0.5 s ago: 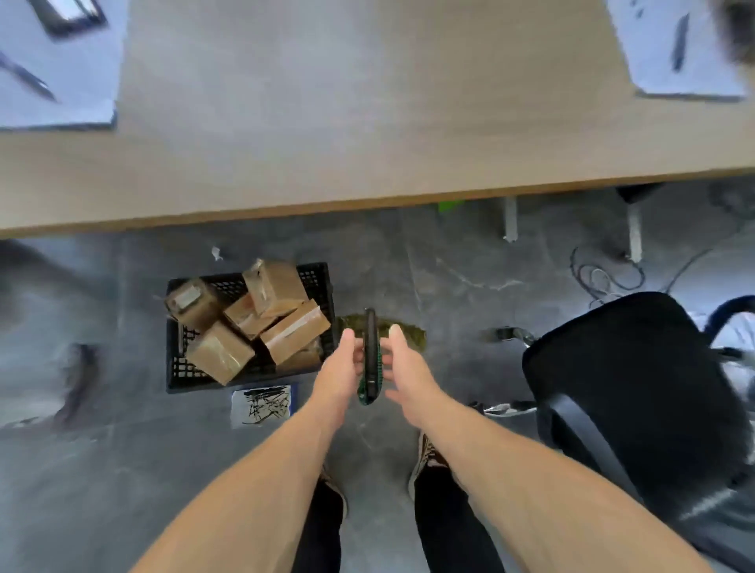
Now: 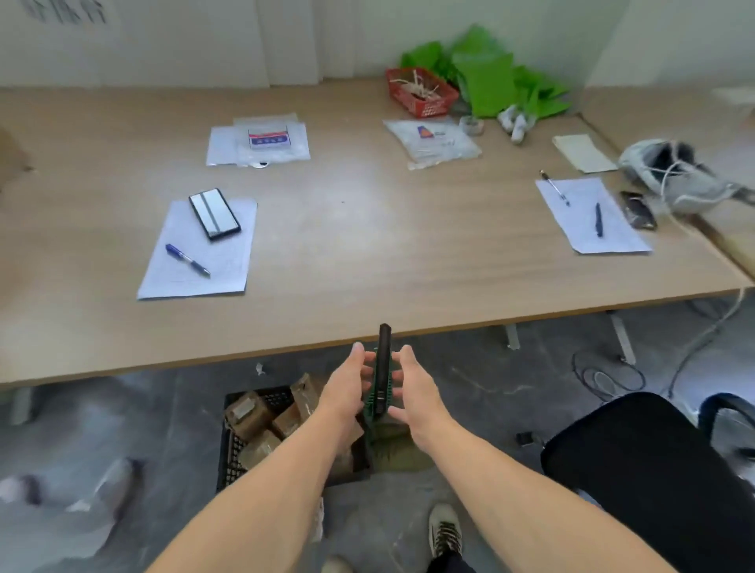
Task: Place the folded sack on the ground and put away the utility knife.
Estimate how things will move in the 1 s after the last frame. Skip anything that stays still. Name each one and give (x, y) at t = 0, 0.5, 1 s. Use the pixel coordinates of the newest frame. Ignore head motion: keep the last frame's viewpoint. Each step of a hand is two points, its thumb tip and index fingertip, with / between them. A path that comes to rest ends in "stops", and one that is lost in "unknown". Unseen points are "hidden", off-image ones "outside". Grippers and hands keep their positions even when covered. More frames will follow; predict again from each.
black and green utility knife: (382, 372) (403, 294) (413, 266)
left hand: (360, 347)/(386, 364) (392, 271)/(411, 284) (411, 243)/(415, 269)
right hand: (403, 346)/(381, 354) (420, 273)/(399, 286) (418, 245)/(408, 261)

